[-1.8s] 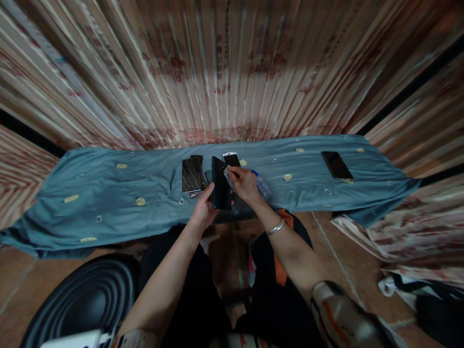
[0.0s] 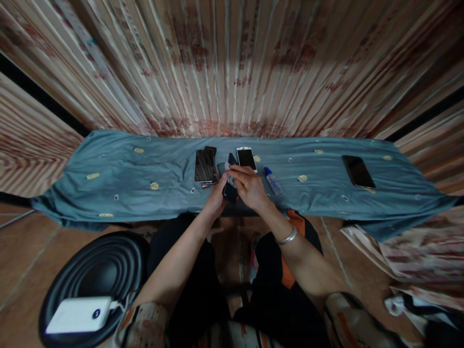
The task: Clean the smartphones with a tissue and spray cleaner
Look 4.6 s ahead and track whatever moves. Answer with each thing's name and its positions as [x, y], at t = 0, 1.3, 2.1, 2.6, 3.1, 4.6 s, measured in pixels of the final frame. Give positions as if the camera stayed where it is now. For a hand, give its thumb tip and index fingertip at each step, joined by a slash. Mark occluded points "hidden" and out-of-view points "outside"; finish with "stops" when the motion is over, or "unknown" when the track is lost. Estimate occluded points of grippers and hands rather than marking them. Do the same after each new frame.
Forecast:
dark blue smartphone: [231, 180] [217, 172] [212, 169] [221, 171] [232, 177] [231, 178]
small white tissue: [229, 174] [220, 186] [226, 181] [231, 181] [240, 172] [240, 166]
left hand: [226, 174]/[233, 173] [213, 168]/[219, 176] [204, 166]/[216, 164] [216, 170]/[227, 169] [227, 176]/[235, 177] [225, 174]/[235, 177]
right hand: [235, 179]/[222, 173] [228, 187]/[211, 184] [230, 183]/[221, 179] [234, 178]/[227, 174] [241, 170]/[235, 165] [242, 169]/[237, 162]

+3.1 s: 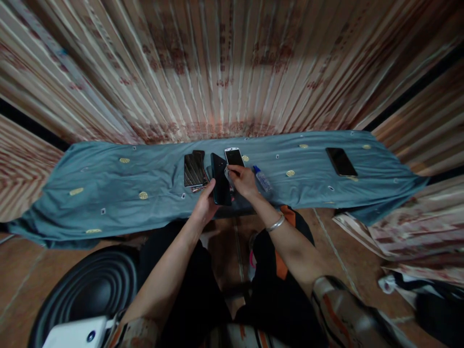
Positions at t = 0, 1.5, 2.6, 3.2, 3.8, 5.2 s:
dark blue smartphone: [220, 180] [220, 180] [205, 176] [202, 176] [202, 176] [215, 179]
small white tissue: [229, 173] [228, 167] [218, 183] [216, 189] [208, 189] [213, 180]
left hand: [216, 179]/[223, 179] [214, 177]/[223, 179] [192, 175]/[206, 173] [191, 175]/[209, 173] [196, 171]/[208, 176] [207, 180]/[219, 177]
right hand: [230, 172]/[224, 167] [231, 171]/[225, 164] [219, 181]/[213, 177] [218, 188]/[211, 187] [212, 191]/[202, 190] [218, 185]/[206, 178]

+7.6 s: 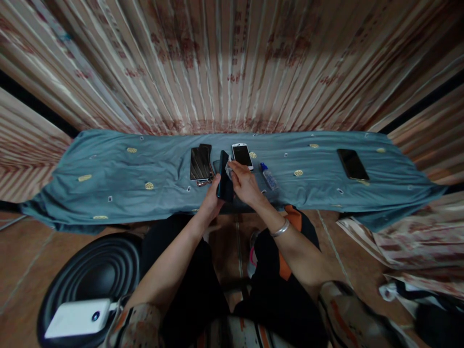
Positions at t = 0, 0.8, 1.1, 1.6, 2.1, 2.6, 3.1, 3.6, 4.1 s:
dark blue smartphone: [225, 178] [224, 176] [222, 175] [223, 176] [220, 173] [218, 172] [217, 173] [216, 172] [213, 172]
small white tissue: [228, 168] [230, 168] [228, 170] [227, 167] [224, 172] [221, 173] [220, 174] [222, 174] [219, 176]
left hand: [219, 172]/[229, 174] [218, 171]/[228, 175] [214, 172]/[226, 174] [216, 171]/[226, 174] [213, 170]/[223, 170] [211, 171]/[221, 171] [211, 169]/[220, 170] [208, 168]/[219, 169] [203, 168]/[215, 169]
right hand: [232, 173]/[225, 163] [231, 171]/[226, 163] [231, 174]/[224, 165] [230, 174]/[222, 166] [226, 177]/[218, 170] [225, 178]/[216, 172] [225, 179]/[216, 173] [225, 178]/[217, 173] [223, 182]/[214, 178]

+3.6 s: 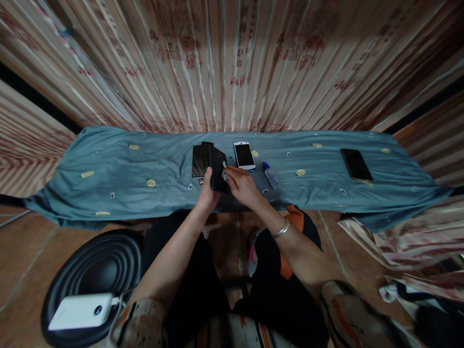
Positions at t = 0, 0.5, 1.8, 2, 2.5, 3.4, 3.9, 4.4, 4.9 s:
dark blue smartphone: [218, 170] [215, 170] [216, 166] [218, 166] [218, 166] [220, 165] [229, 171] stops
small white tissue: [224, 172] [221, 175] [213, 179] [218, 177] [221, 177] [221, 178] [232, 177] [234, 185] [244, 181]
left hand: [210, 166]/[221, 167] [205, 166]/[217, 167] [208, 167]/[216, 174] [209, 163]/[219, 169] [209, 163]/[220, 167] [215, 164]/[221, 168] [231, 172]/[232, 172] [234, 177]/[228, 173] [222, 168]/[224, 170]
right hand: [227, 177]/[219, 171] [224, 180]/[215, 176] [217, 188]/[207, 180] [221, 185]/[212, 178] [224, 185]/[216, 178] [225, 182]/[216, 174] [230, 171]/[228, 165] [230, 171]/[230, 175] [237, 166]/[238, 175]

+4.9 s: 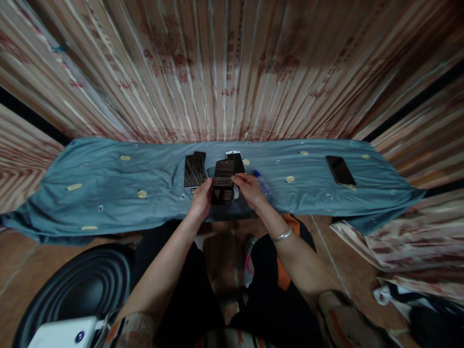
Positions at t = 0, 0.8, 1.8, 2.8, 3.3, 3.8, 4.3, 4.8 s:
dark blue smartphone: [223, 182] [221, 184] [226, 191] [222, 191] [222, 190] [220, 188] stops
small white tissue: [236, 190] [234, 169] [229, 168] [226, 171] stops
left hand: [214, 178]/[216, 180] [214, 181]/[214, 179] [223, 187]/[223, 183] [220, 185]/[220, 182] [219, 185]/[219, 182] [216, 183]/[217, 181] stops
right hand: [229, 176]/[230, 184] [234, 177]/[228, 169] [233, 177]/[223, 167] [224, 184]/[213, 175] stops

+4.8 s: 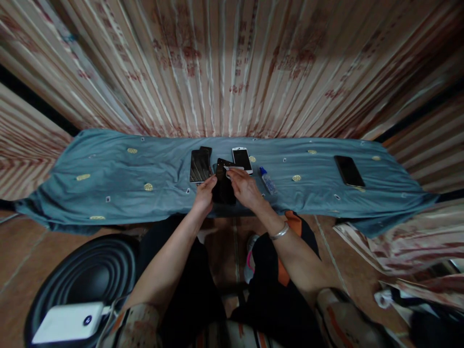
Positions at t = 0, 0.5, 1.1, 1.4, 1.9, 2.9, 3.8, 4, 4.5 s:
small white tissue: [233, 169] [234, 169] [232, 169] [231, 170] [228, 172] [230, 173] [224, 176] stops

